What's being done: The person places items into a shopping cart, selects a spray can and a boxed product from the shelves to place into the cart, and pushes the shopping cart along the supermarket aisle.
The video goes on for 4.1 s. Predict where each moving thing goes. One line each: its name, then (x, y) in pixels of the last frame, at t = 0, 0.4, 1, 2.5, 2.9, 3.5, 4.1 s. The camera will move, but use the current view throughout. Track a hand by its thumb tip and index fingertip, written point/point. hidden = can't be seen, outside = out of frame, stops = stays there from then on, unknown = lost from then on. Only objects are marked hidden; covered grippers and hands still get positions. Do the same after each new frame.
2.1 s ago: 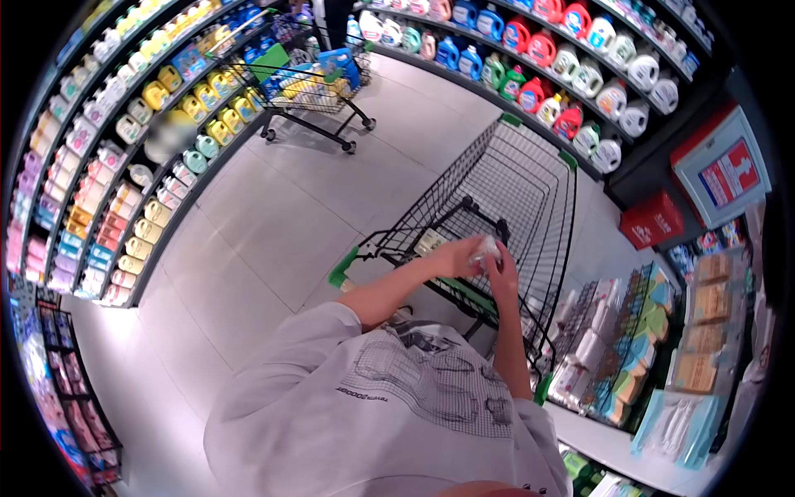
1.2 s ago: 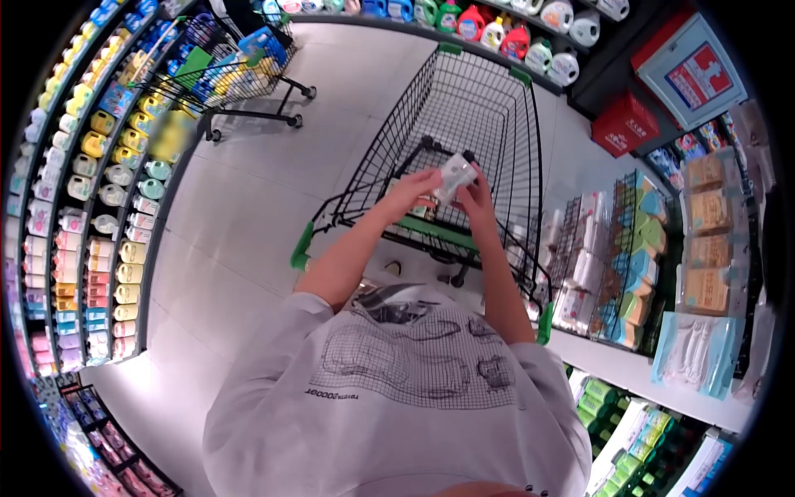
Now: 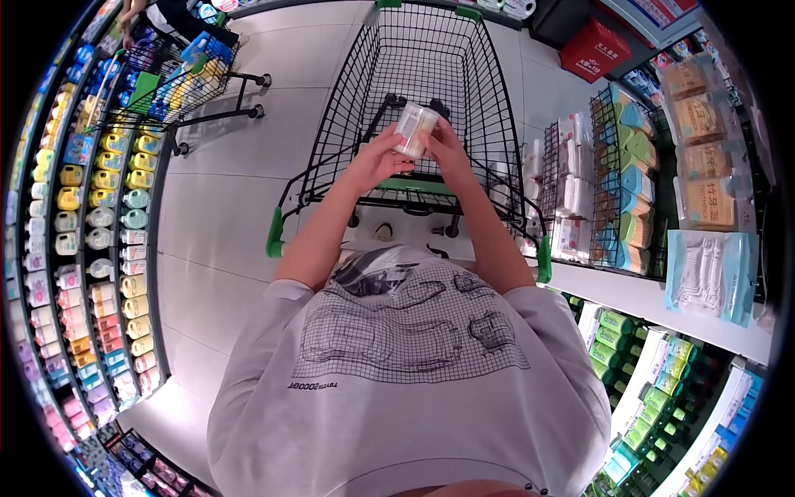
black wire shopping cart with green trim: (414, 124) (414, 124) (414, 124) (397, 100) (395, 94) (396, 96) (409, 104)
small white plastic container: (415, 130) (410, 125) (430, 125) (429, 148) (423, 150) (423, 148) (428, 164)
left hand: (398, 134)/(411, 126) (416, 148)/(396, 114) (424, 156)/(415, 119) (416, 162)/(406, 161) (416, 158)/(402, 155) (414, 158)/(402, 153) (415, 158)/(404, 160)
right hand: (422, 133)/(424, 113) (421, 131)/(430, 110) (444, 123)/(438, 110) (418, 135)/(440, 139) (412, 144)/(432, 146) (415, 146)/(436, 143) (422, 132)/(422, 124)

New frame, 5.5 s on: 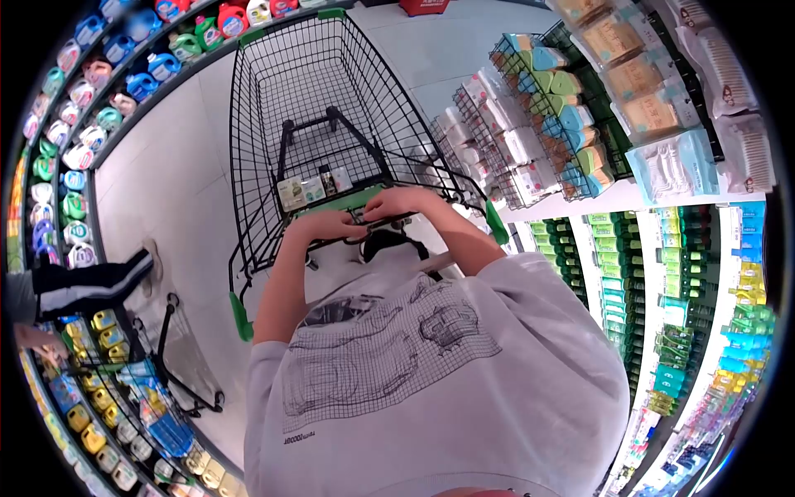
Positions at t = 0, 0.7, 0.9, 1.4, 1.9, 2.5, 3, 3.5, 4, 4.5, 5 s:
black wire shopping cart with green trim: (329, 155) (318, 92) (320, 82) (318, 59) (322, 41) (348, 40) (365, 25) (386, 16) (408, 15) (430, 15) (452, 19)
left hand: (365, 234)/(348, 237) (337, 154)/(318, 164) (327, 134)/(311, 143) (299, 91)/(288, 104) (271, 23)/(259, 16) (287, 9)/(272, 15) outside outside outside outside outside
right hand: (367, 220)/(369, 219) (340, 146)/(346, 155) (331, 128)/(339, 140) (308, 94)/(313, 106) (365, 40)/(382, 34) (399, 50)/(405, 56) (411, 28)/(422, 33) (436, 15)/(440, 20) (454, 15)/(455, 19) (475, 14)/(475, 18) (494, 25)/(495, 28)

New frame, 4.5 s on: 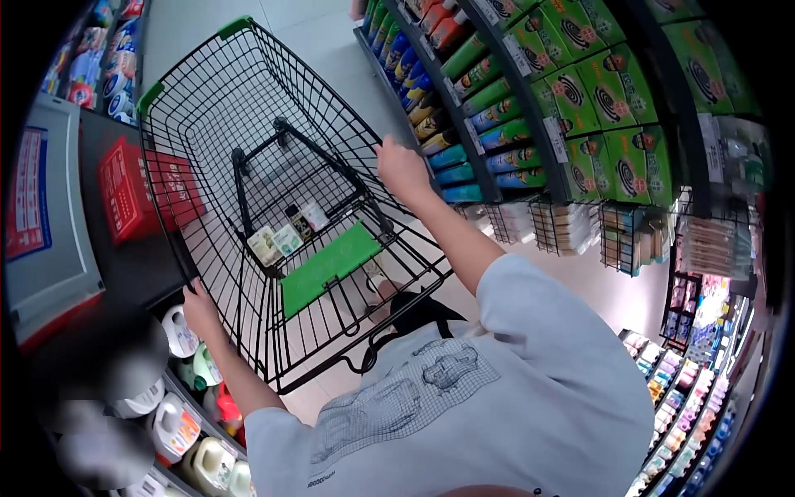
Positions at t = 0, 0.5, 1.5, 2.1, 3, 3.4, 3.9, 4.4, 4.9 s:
black wire shopping cart with green trim: (283, 205) (280, 157) (272, 120) (264, 126) (275, 118) stops
yellow and black spray can: hidden hidden hidden hidden (449, 136) (445, 138) (447, 127) (448, 130) (454, 28)
left hand: (196, 278)/(188, 286) (184, 205)/(174, 219) (170, 127)/(161, 137) (180, 126)/(159, 118) (437, 124)/(434, 120) (443, 119)/(437, 115) (437, 112)/(434, 109) (434, 117)/(435, 115) (449, 55)/(441, 35)
right hand: (377, 147)/(390, 151) (376, 91)/(388, 95) (350, 52)/(363, 59) (337, 61)/(353, 72) (446, 148)/(457, 136) (439, 142)/(452, 138) (437, 144)/(450, 132) (445, 145)/(456, 130) (453, 23)/outside

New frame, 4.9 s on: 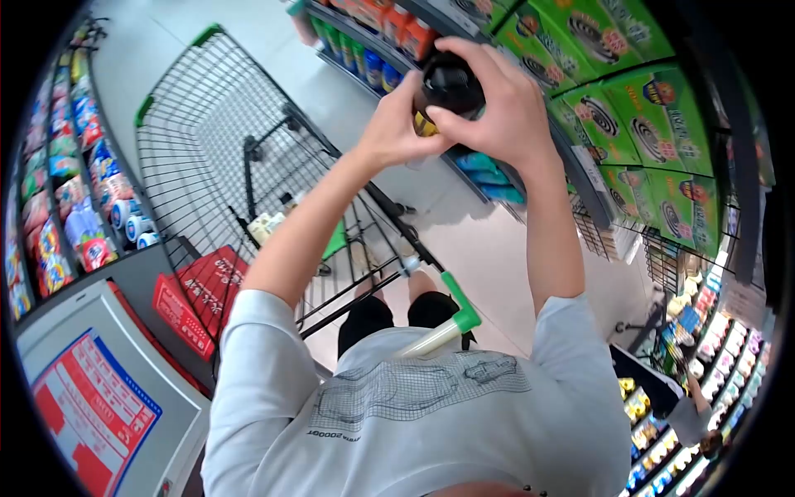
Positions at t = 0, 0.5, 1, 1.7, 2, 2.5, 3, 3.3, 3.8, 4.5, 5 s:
yellow and black spray can: (445, 94) (161, 330) (213, 296) (235, 319) (231, 316) (212, 338) (232, 333) (230, 331) (241, 330) (243, 326) (221, 334)
left hand: (449, 136)/(428, 94) (93, 330)/(103, 259) (213, 309)/(203, 279) (219, 340)/(238, 297) (230, 343)/(216, 305) (207, 351)/(227, 307) (212, 347)/(239, 295) (214, 341)/(240, 296) (222, 333)/(246, 288) (224, 325)/(250, 291) (200, 341)/(225, 299)
right hand: (443, 102)/(451, 43) (222, 362)/(220, 344) (240, 302)/(245, 304) (280, 346)/(274, 324) (276, 342)/(263, 313) (274, 363)/(243, 337) (273, 358)/(244, 324) (272, 353)/(238, 331) (266, 348)/(228, 334) (268, 334)/(245, 324) (272, 355)/(257, 349)

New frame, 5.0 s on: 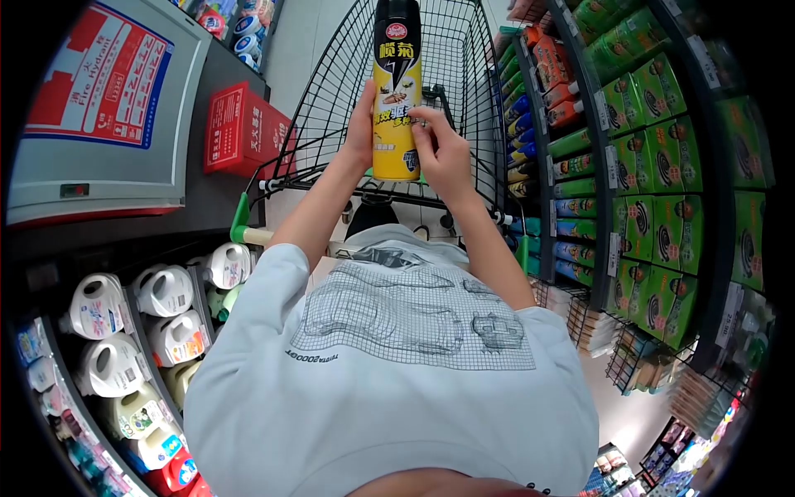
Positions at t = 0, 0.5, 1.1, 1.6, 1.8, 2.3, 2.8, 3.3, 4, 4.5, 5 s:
yellow and black spray can: (396, 89) (415, 121) (454, 131) (473, 136) (471, 137) (503, 124) (481, 120) (454, 136) (421, 87) (456, 140) (459, 151)
left hand: (364, 81)/(411, 85) (394, 105)/(417, 124) (451, 157)/(452, 116) (429, 136)/(443, 130) (434, 131)/(448, 140) (443, 134)/(441, 134) (455, 158)/(452, 128) (454, 153)/(454, 130) (402, 80)/(403, 97) (298, 99)/(279, 103) (309, 93)/(304, 91)
right hand: (417, 129)/(414, 116) (506, 101)/(519, 75) (482, 121)/(551, 87) (580, 116)/(578, 100) (571, 109)/(580, 107) (512, 102)/(572, 98) (470, 103)/(521, 86) (417, 131)/(452, 100) (390, 124)/(424, 74) (426, 133)/(436, 133) (434, 136)/(453, 134)

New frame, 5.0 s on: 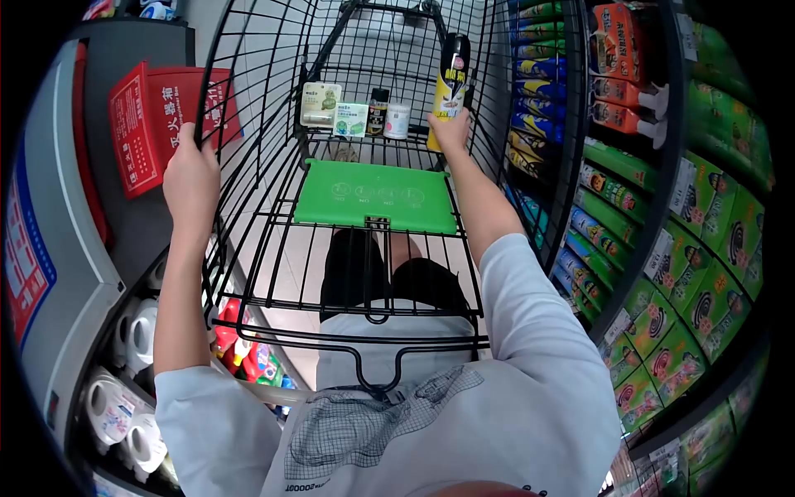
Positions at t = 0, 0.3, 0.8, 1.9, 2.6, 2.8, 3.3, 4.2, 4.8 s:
black wire shopping cart with green trim: (379, 118) (391, 110) (402, 108) (428, 193) (345, 260) (330, 283) (343, 357) (376, 400) (381, 402)
yellow and black spray can: (450, 92) (454, 92) (461, 92) (429, 89) stops
left hand: (205, 138)/(196, 132) (213, 120)/(201, 114) (223, 109)/(215, 106) (339, 405)/(325, 403) (296, 426)/(274, 417) (280, 423)/(260, 415) (280, 436)/(268, 422) (303, 448)/(300, 439) (292, 447)/(293, 439)
right hand: (429, 117)/(458, 112) (439, 112)/(467, 109) (441, 122)/(479, 116) (501, 391)/(509, 386) (432, 421)/(433, 418) (396, 433)/(402, 428) (372, 447)/(376, 443) (372, 458)/(373, 455) (354, 458)/(354, 455)

